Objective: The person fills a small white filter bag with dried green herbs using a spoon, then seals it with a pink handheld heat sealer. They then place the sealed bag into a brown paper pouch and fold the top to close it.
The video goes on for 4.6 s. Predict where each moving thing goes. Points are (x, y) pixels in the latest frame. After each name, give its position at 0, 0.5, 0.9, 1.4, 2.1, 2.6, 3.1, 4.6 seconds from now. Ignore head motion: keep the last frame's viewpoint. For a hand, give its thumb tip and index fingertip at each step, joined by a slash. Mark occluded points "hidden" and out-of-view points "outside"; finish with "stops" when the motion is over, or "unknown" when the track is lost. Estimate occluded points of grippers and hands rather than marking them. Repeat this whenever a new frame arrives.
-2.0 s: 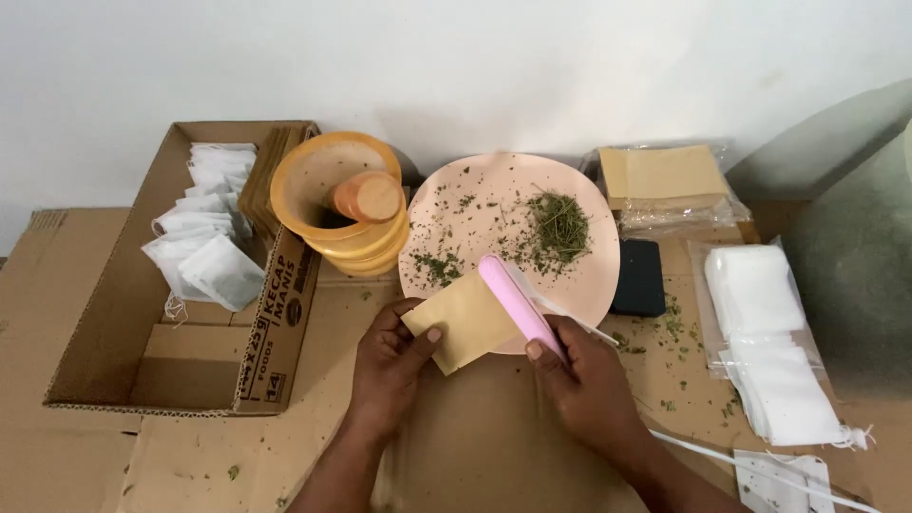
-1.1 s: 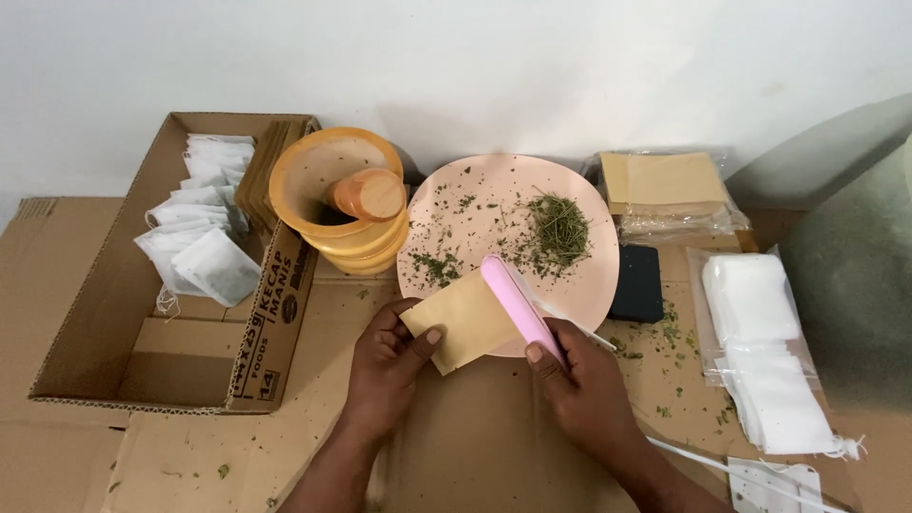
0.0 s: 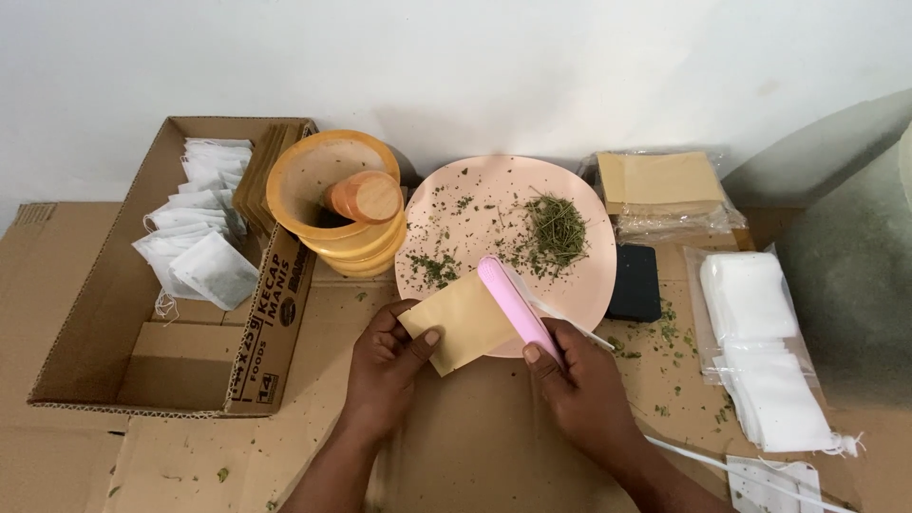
right hand: (528, 346)/(525, 341) (529, 346)/(526, 340) (530, 346)/(525, 335) (529, 347)/(526, 339) (528, 344)/(525, 344) (528, 345)/(526, 343) (529, 347)/(527, 344) (528, 347)/(524, 318)

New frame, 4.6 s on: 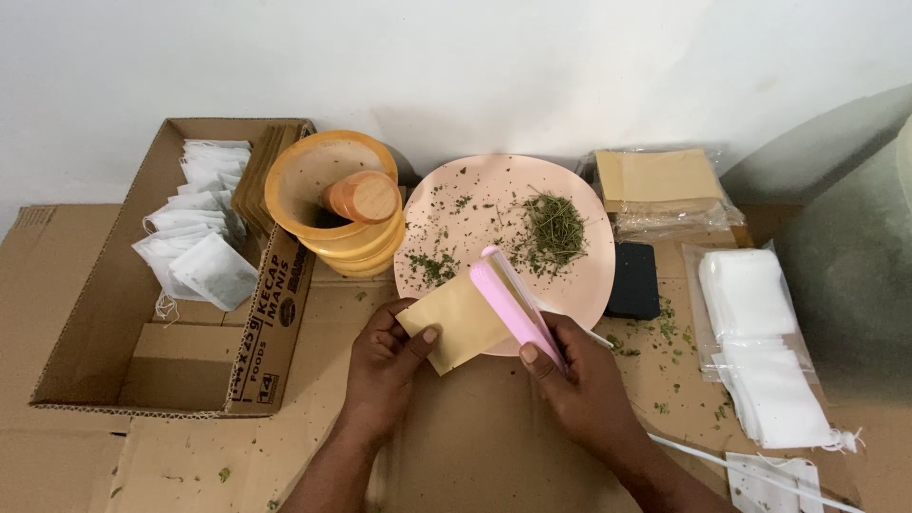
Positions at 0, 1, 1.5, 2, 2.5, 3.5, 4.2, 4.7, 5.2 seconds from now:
brown paper pouch: (455, 322) (450, 301) (448, 301) (443, 299) (247, 344) (220, 154) (258, 169) stops
pink handheld heat sealer: (520, 313) (669, 282) (676, 289) stops
left hand: (433, 330)/(424, 303) (418, 322)/(409, 291) (419, 321)/(409, 290) (416, 323)/(404, 292) (218, 389)/(179, 447) (210, 195)/(195, 173) (242, 177)/(246, 201) (248, 180)/(260, 201) (244, 180)/(256, 200)
right hand: (525, 346)/(522, 317) (670, 305)/(697, 313) (555, 361)/(550, 319) (479, 391)/(479, 370) (487, 387)/(481, 375) (492, 376)/(489, 360) stops

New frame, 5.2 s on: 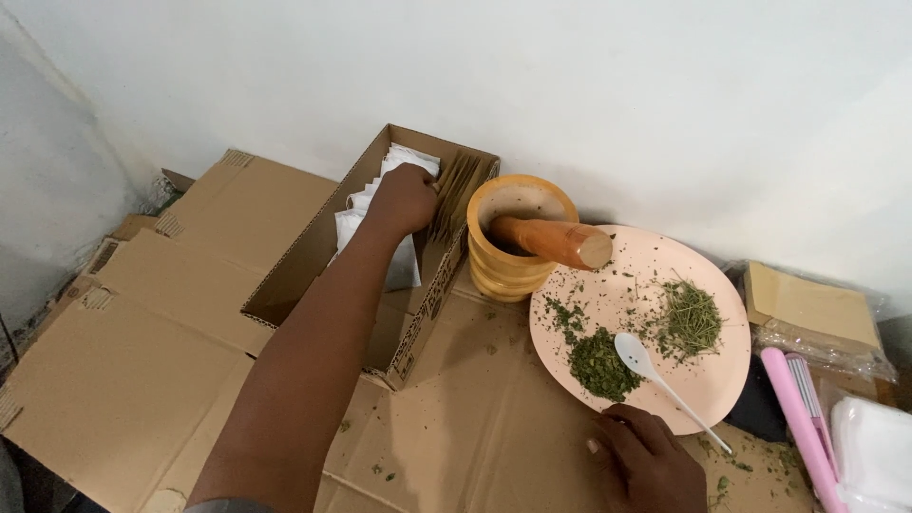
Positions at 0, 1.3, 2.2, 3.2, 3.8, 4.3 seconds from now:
small white filter bag with herbs: (403, 265) (403, 265) (403, 265) (386, 252) (404, 253) (536, 366)
left hand: (431, 189)/(432, 207) (370, 193)/(372, 188) (360, 306)/(364, 289) (369, 239)/(373, 226) (400, 237)/(400, 217) (536, 368)/(538, 346)
right hand: (597, 437)/(597, 421) (598, 441)/(595, 420) (601, 450)/(597, 435) (606, 448)/(601, 428) (602, 455)/(600, 432) (611, 459)/(605, 429)

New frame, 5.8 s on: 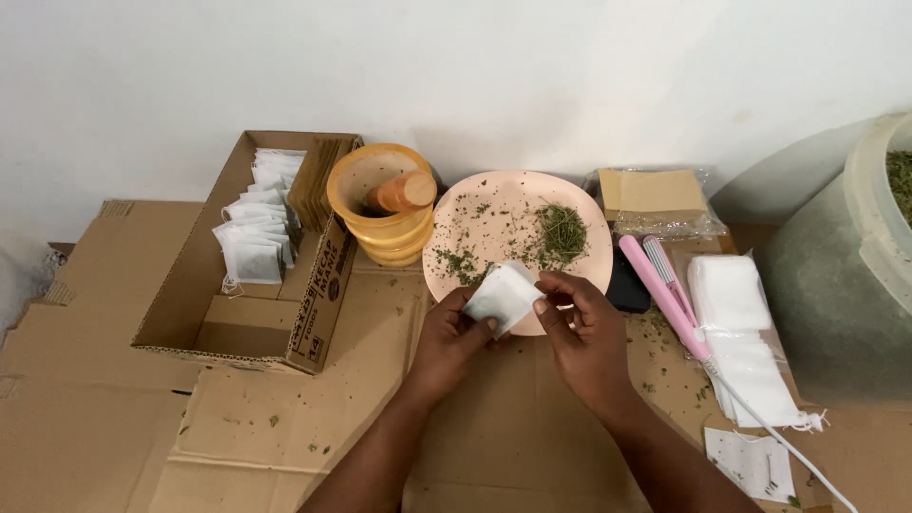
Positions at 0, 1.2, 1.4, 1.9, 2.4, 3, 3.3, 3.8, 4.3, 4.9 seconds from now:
small white filter bag with herbs: (503, 298) (505, 302) (507, 303) (511, 300) (504, 306) (484, 296) (479, 295) (473, 291) (467, 277) (473, 274)
left hand: (495, 319)/(493, 294) (498, 310)/(494, 282) (496, 315)/(494, 289) (506, 332)/(491, 279) (507, 338)/(494, 288) (477, 306)/(468, 278) (472, 301)/(465, 276) (464, 296)/(460, 280) (460, 283)/(461, 261) (463, 275)/(471, 255)
right hand: (540, 300)/(544, 277) (533, 303)/(539, 302) (529, 305)/(532, 301) (537, 291)/(531, 298) (531, 294)/(530, 305) (522, 300)/(510, 306) (511, 323)/(505, 296) (514, 308)/(508, 293) (530, 296)/(523, 283) (536, 291)/(528, 282)

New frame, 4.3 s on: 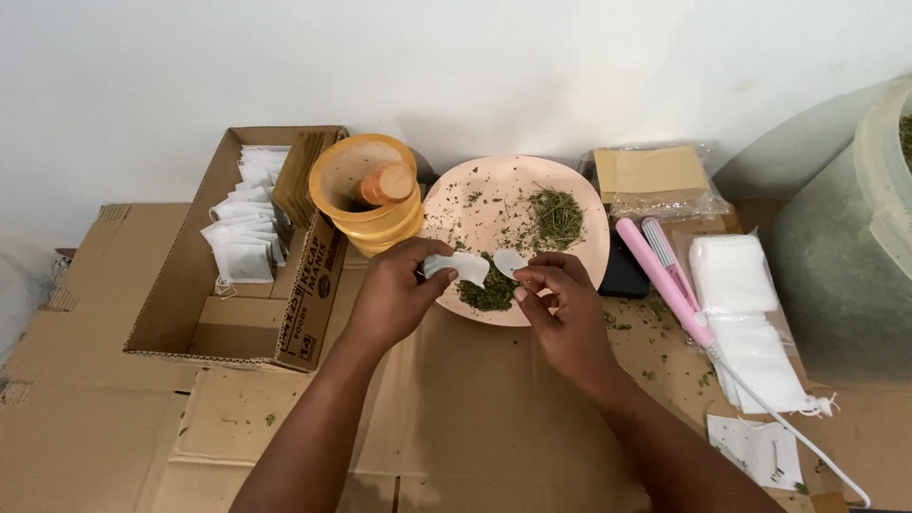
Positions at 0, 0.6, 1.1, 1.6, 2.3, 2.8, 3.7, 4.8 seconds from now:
small white filter bag with herbs: (457, 268) (463, 264) (463, 272) (491, 283) (492, 293) (513, 303) stops
left hand: (450, 274)/(450, 252) (453, 266)/(460, 245) (433, 282)/(440, 262) (482, 307)/(473, 277) (489, 314)/(470, 280) (514, 320)/(500, 291) (501, 310)/(504, 309) (503, 314)/(497, 288)
right hand: (522, 285)/(515, 272) (528, 280)/(520, 271) (515, 293)/(512, 267) (508, 306)/(515, 268) (515, 299)/(521, 278) (537, 280)/(532, 272) (517, 298)/(523, 272) (531, 285)/(534, 267)

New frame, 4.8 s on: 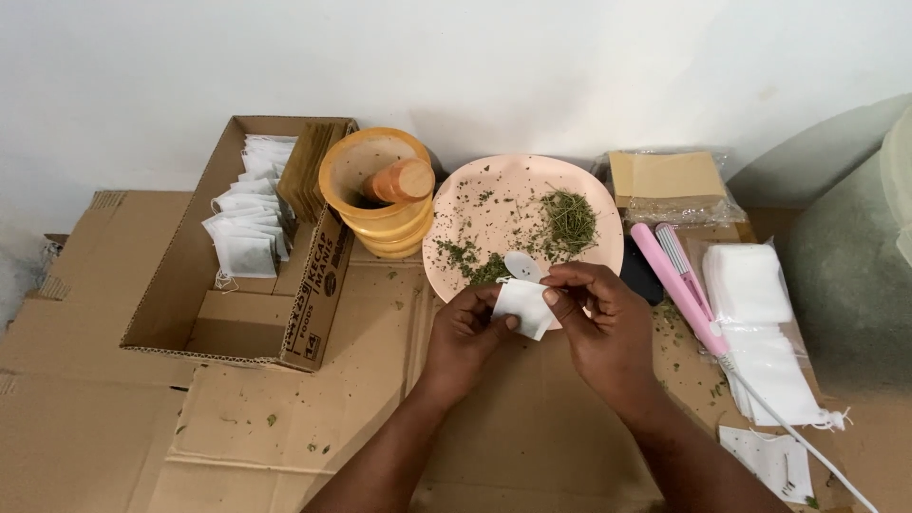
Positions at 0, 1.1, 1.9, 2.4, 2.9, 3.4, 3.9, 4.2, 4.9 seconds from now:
pink handheld heat sealer: (680, 286) (680, 286) (680, 286) (680, 286) (680, 286) (674, 285) (699, 273) (692, 269) (624, 301)
small white filter bag with herbs: (526, 308) (513, 285) (517, 284) (512, 286) (479, 274) stops
left hand: (516, 318)/(510, 291) (497, 298)/(493, 283) (510, 306)/(500, 285) (509, 302)/(502, 285) (474, 286)/(475, 283) (470, 284)/(480, 276) (475, 289)/(479, 275) (477, 289)/(475, 281) (469, 297)/(456, 291)
right hand: (548, 290)/(552, 272) (525, 300)/(528, 294) (532, 294)/(527, 288) (535, 297)/(530, 294) (588, 273)/(589, 255) (672, 315)/(680, 291) (702, 311)/(735, 262) (687, 310)/(728, 257) (624, 328)/(638, 278)

